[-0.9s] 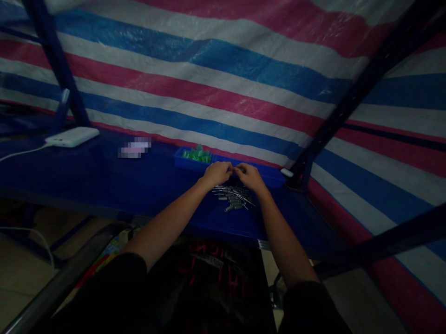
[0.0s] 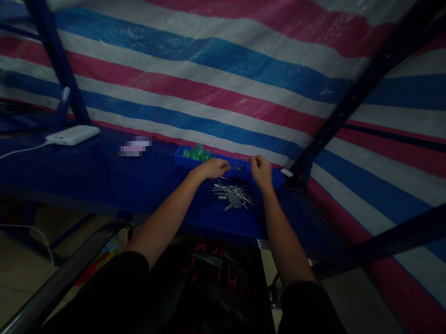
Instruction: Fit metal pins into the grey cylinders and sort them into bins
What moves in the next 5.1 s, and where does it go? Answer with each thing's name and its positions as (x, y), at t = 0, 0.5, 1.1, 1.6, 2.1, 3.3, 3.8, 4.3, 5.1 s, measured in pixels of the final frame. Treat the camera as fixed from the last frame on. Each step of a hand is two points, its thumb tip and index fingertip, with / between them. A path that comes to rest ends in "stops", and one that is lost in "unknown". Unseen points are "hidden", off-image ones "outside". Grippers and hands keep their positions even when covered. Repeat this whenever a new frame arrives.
thin metal pin: hidden hidden hidden hidden hidden hidden (228, 167) (248, 160) hidden
left hand: (226, 168)/(228, 171) (216, 180)/(218, 179) (223, 175)/(225, 177) (229, 166)/(229, 165) (223, 183)/(224, 183) (221, 184)/(223, 182) (224, 169)/(227, 171) (227, 171)/(227, 172) (231, 160)/(231, 162)
right hand: (252, 157)/(250, 163) (263, 160)/(262, 162) (234, 165)/(234, 166) (241, 162)/(240, 168) (257, 157)/(256, 161) (269, 160)/(271, 160) (232, 166)/(231, 168) (249, 159)/(248, 163) (234, 162)/(233, 162)

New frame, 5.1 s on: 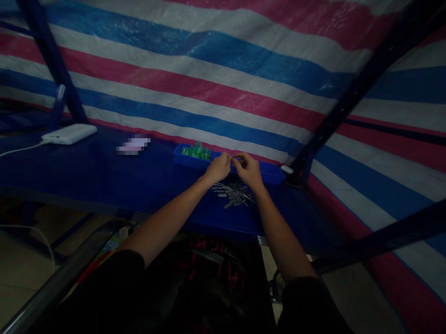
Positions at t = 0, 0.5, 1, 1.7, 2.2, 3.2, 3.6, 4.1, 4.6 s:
thin metal pin: (233, 158) (249, 155) hidden hidden hidden hidden hidden hidden hidden
thin metal pin: hidden hidden hidden hidden (233, 155) (233, 156) (245, 156) hidden hidden
left hand: (230, 157)/(231, 160) (235, 169)/(233, 172) (230, 180)/(232, 182) (234, 160)/(235, 159) (229, 151)/(229, 154) (231, 155)/(232, 164) (229, 166)/(227, 172) (218, 183)/(218, 184) (219, 183)/(218, 183)
right hand: (234, 159)/(233, 160) (253, 156)/(252, 160) (274, 158)/(273, 161) (271, 162)/(269, 165) (243, 155)/(241, 156) (236, 157)/(229, 159) (249, 154)/(246, 160) (260, 159)/(260, 159) (235, 163)/(233, 164)

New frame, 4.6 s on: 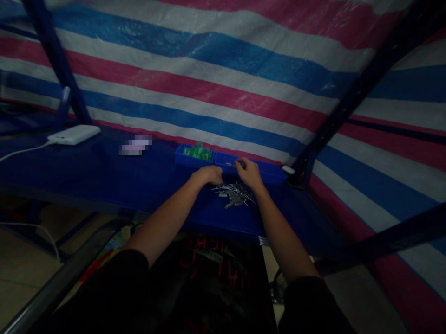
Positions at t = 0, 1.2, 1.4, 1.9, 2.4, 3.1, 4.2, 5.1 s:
left hand: (220, 183)/(219, 183) (232, 168)/(227, 174) (222, 183)/(219, 180) (218, 181)/(219, 182) (229, 168)/(230, 172) (226, 186)/(230, 187) (232, 167)/(230, 174) (230, 185)/(232, 185)
right hand: (236, 163)/(234, 164) (252, 156)/(252, 158) (269, 157)/(275, 155) (238, 162)/(238, 161) (233, 167)/(231, 165) (265, 158)/(267, 160) (248, 157)/(246, 163) (259, 153)/(257, 159)

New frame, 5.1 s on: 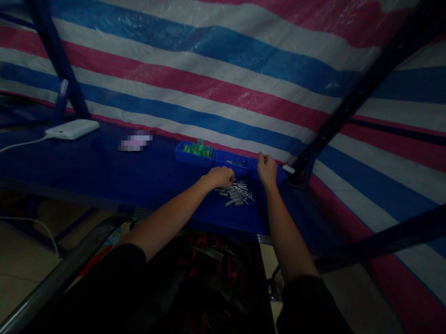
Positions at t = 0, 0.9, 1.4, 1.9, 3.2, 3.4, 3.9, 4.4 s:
thin metal pin: hidden hidden (234, 170) (238, 161) hidden hidden hidden hidden
thin metal pin: hidden hidden hidden hidden (236, 156) (251, 155) hidden hidden
left hand: (230, 184)/(232, 183) (229, 183)/(231, 182) (225, 171)/(228, 170) (230, 172)/(232, 165) (234, 153)/(232, 164) (242, 162)/(239, 169) (225, 167)/(224, 169) (223, 176)/(223, 177)
right hand: (260, 153)/(258, 158) (256, 153)/(252, 159) (243, 159)/(244, 161) (246, 157)/(245, 164) (241, 155)/(239, 163) (254, 153)/(252, 161) (249, 156)/(247, 162) (238, 162)/(238, 166)

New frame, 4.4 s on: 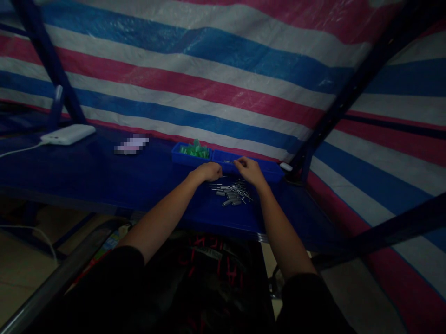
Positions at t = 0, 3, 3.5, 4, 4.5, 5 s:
thin metal pin: hidden (235, 171) (226, 148) (233, 154) hidden hidden
left hand: (220, 176)/(221, 177) (227, 170)/(230, 171) (225, 149)/(227, 151) (227, 149)/(229, 157) (231, 181)/(233, 181) (233, 182)/(230, 179)

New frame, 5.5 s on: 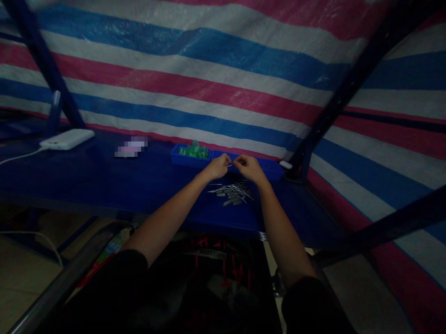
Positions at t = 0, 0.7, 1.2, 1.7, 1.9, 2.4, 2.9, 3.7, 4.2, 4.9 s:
left hand: (225, 166)/(230, 163) (229, 181)/(232, 182) (229, 181)/(234, 182) (224, 160)/(226, 161) (225, 161)/(227, 159) (230, 155)/(227, 161) (239, 184)/(242, 183) (229, 161)/(232, 164) (233, 162)/(232, 165) (228, 182)/(231, 181)
right hand: (234, 162)/(234, 164) (268, 152)/(269, 156) (257, 151)/(257, 155) (232, 164)/(232, 164) (235, 160)/(235, 163) (235, 158)/(235, 164) (258, 155)/(263, 153) (236, 163)/(235, 163) (236, 162)/(236, 163) (265, 154)/(269, 153)

